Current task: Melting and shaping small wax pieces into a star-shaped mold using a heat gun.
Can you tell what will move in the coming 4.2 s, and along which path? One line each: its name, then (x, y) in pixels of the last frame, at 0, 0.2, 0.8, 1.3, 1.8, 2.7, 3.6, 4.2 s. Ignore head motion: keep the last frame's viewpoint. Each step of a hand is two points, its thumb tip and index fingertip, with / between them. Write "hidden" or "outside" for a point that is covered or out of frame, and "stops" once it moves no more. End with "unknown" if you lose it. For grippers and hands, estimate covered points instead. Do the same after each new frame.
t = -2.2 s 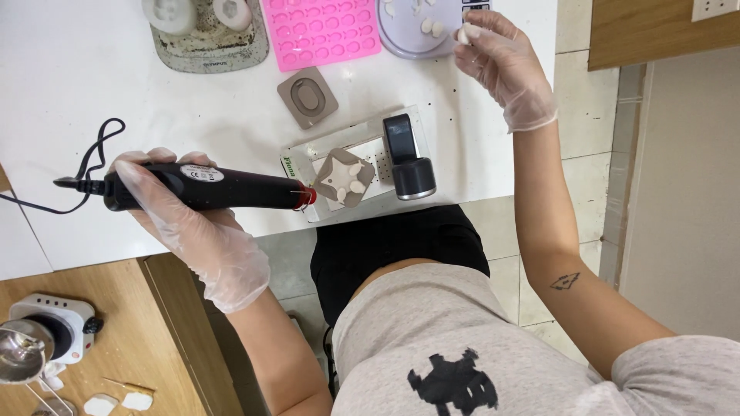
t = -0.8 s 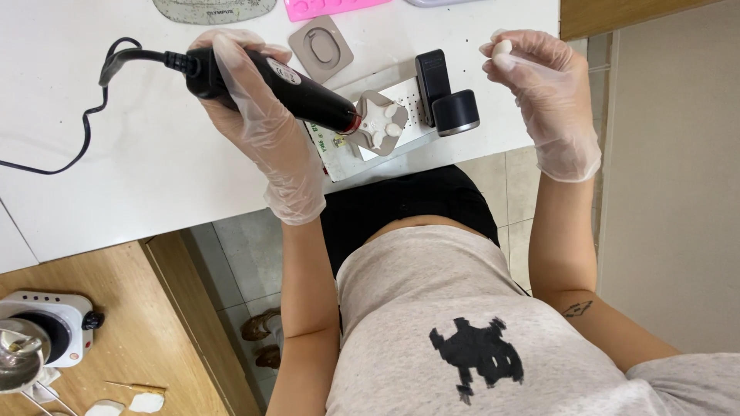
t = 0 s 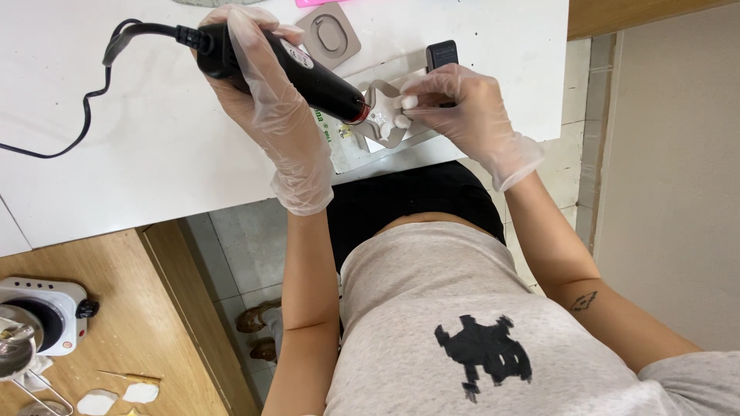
black heat gun with red nozzle: (283, 74) (276, 73) (266, 73) (266, 73) (267, 71) (264, 77) (274, 81) (269, 83)
small white wax petal: (408, 102) (388, 113) (373, 116) (373, 116) (372, 115) (377, 102) stops
left hand: (252, 34)/(255, 27) (246, 37)/(248, 28) (240, 44)/(233, 32) (242, 45)/(234, 30) (247, 40)/(226, 23) (241, 31)/(231, 33) (242, 35)/(235, 41) (240, 36)/(235, 42)
right hand: (410, 113)/(406, 90) (389, 122)/(384, 102) (376, 123)/(374, 108) (379, 120)/(375, 105) (376, 121)/(371, 104) (390, 119)/(389, 79) (405, 130)/(387, 67) (388, 133)/(399, 74)

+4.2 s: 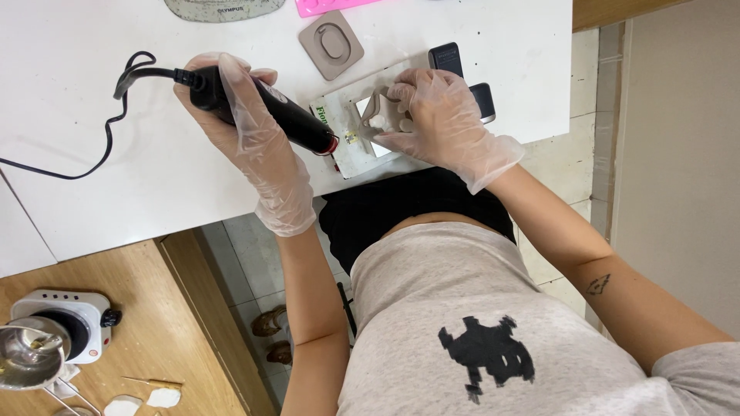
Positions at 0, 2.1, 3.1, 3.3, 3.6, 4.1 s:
black heat gun with red nozzle: (264, 109) (264, 110) (289, 118) (285, 121) (276, 121) (271, 114)
left hand: (232, 69)/(229, 72) (226, 63)/(219, 65) (234, 75)/(233, 94) (224, 79)/(231, 99) (217, 84)/(221, 105) (204, 79)/(212, 98)
right hand: (386, 144)/(396, 86) (523, 10)/outside (469, 1)/outside outside outside outside

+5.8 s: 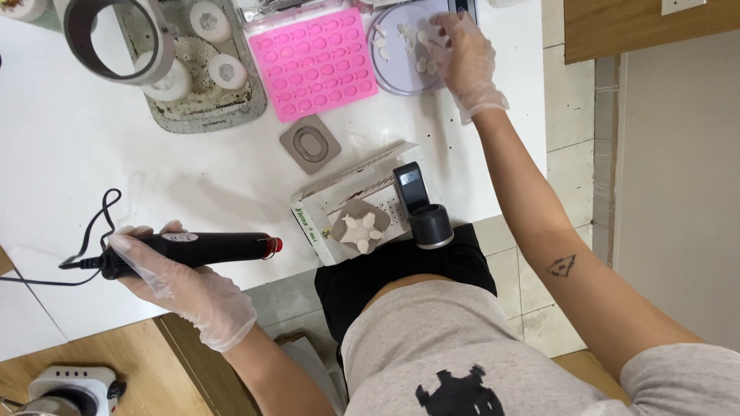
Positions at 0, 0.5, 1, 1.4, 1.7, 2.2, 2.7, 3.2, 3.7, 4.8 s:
black heat gun with red nozzle: (192, 251) (195, 261) (198, 256) (198, 260) (201, 261) (202, 260) (202, 254) (204, 253) (207, 260) (210, 257)
left hand: (114, 239)/(140, 237) (123, 253)/(144, 247) (127, 246)/(143, 240) (127, 249)/(145, 242) (132, 250)/(148, 242) (132, 244)/(147, 240) (132, 241)/(149, 236) (138, 238)/(155, 235) (138, 244)/(154, 243) (141, 241)/(152, 242)
right hand: (424, 45)/(434, 24) (428, 26)/(431, 26) (435, 34)/(428, 23) (412, 25)/(420, 24) (402, 36)/(408, 21) (378, 41)/(385, 35) (385, 30)/(393, 32) (390, 47)/(390, 28) (390, 38)/(399, 35) (409, 24)/(409, 16)

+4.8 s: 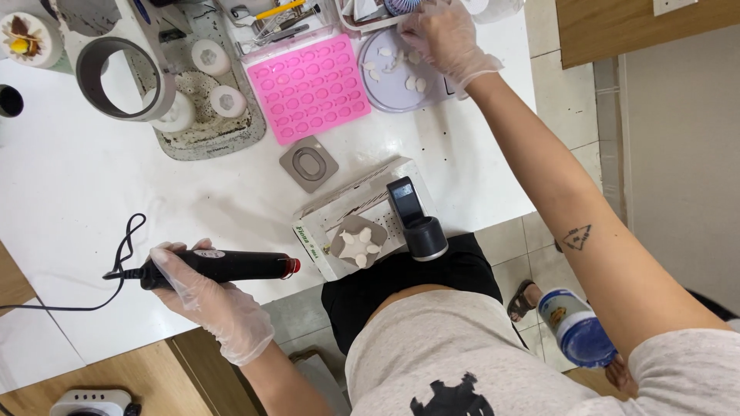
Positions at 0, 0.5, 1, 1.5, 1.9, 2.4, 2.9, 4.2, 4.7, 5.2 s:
black heat gun with red nozzle: (220, 267) (222, 261) (223, 260) (223, 269) (237, 279) (260, 265) (255, 266) (229, 264) (234, 244) (248, 225)
long pointed white wax piece: (395, 61) (395, 61) (392, 66) (446, 84) (452, 190) (414, 249) (405, 253) (319, 279) (318, 257) (321, 251)
left hand: (157, 253)/(167, 254) (160, 244)/(172, 246) (163, 244)/(171, 242) (140, 269)/(175, 252) (174, 276)/(207, 254) (222, 246)/(229, 229) (192, 284)/(225, 232) (170, 284)/(211, 237) (184, 259)/(201, 224) (193, 244)/(188, 203)
right hand: (406, 39)/(406, 32) (403, 72)/(404, 51) (407, 67)/(394, 55) (476, 58)/(476, 70) (494, 139)/(488, 148) (456, 182)/(454, 189) (448, 191)/(446, 194) (352, 234)/(359, 224) (349, 227)/(363, 226) (349, 229)/(365, 226)

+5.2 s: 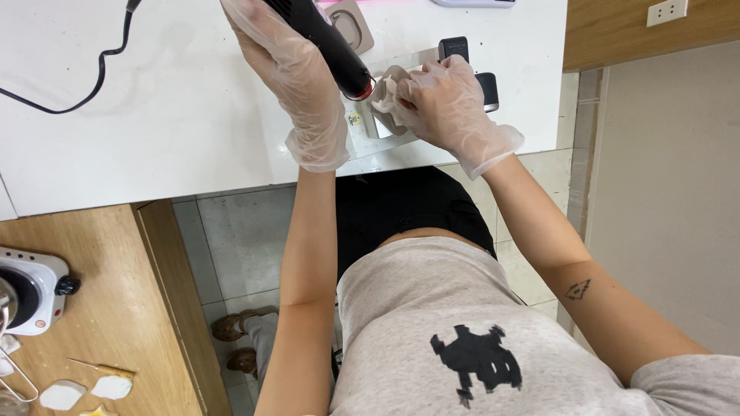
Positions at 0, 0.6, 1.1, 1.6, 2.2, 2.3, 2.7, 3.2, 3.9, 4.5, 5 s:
black heat gun with red nozzle: (319, 35) (318, 36) (316, 42) (265, 105) (255, 123) (255, 123) (253, 126) (255, 112) (264, 95) (274, 87) (301, 26)
long pointed white wax piece: (386, 95) (388, 94) (390, 93) (398, 90) (394, 90) (394, 91) (394, 90) (396, 90) (398, 86) (403, 76) (403, 76)
left hand: (261, 22)/outside (265, 17)/outside (265, 14)/outside (207, 52)/(233, 56) (232, 57)/(244, 77) (231, 55)/(243, 76) (227, 59)/(241, 79) (196, 51)/(222, 68) (163, 48)/(210, 47) (161, 52)/(222, 45) (211, 10)/outside
right hand: (400, 105)/(417, 106) (395, 102)/(413, 98) (401, 106)/(413, 103) (413, 106)/(424, 109) (402, 106)/(410, 99) (402, 107)/(410, 101) (403, 106)/(410, 96) (466, 78)/(476, 85) (400, 114)/(402, 94) (434, 90)/(438, 80) (437, 89)/(439, 82)

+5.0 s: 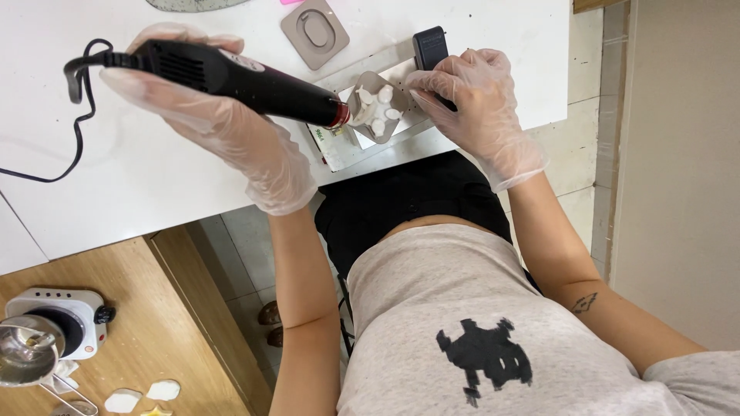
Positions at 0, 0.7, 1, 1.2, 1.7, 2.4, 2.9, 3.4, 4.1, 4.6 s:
black heat gun with red nozzle: (240, 83) (247, 63) (249, 59) (250, 60) (252, 64) (421, 236) (425, 209) (427, 210) (435, 213) (437, 200)
left hand: (134, 103)/(183, 48) (155, 54)/(169, 14) (163, 35)/(105, 9) (210, 29)/(128, 34) (169, 52)/(145, 13) (461, 370)/(460, 266) (485, 304)/(474, 239) (500, 297)/(482, 236) (492, 284)/(493, 247) (492, 259)/(492, 236)
right hand: (415, 95)/(416, 87) (420, 91)/(419, 83) (421, 91)/(419, 84) (420, 92)/(418, 83) (424, 91)/(420, 83) (427, 101)/(424, 90) stops

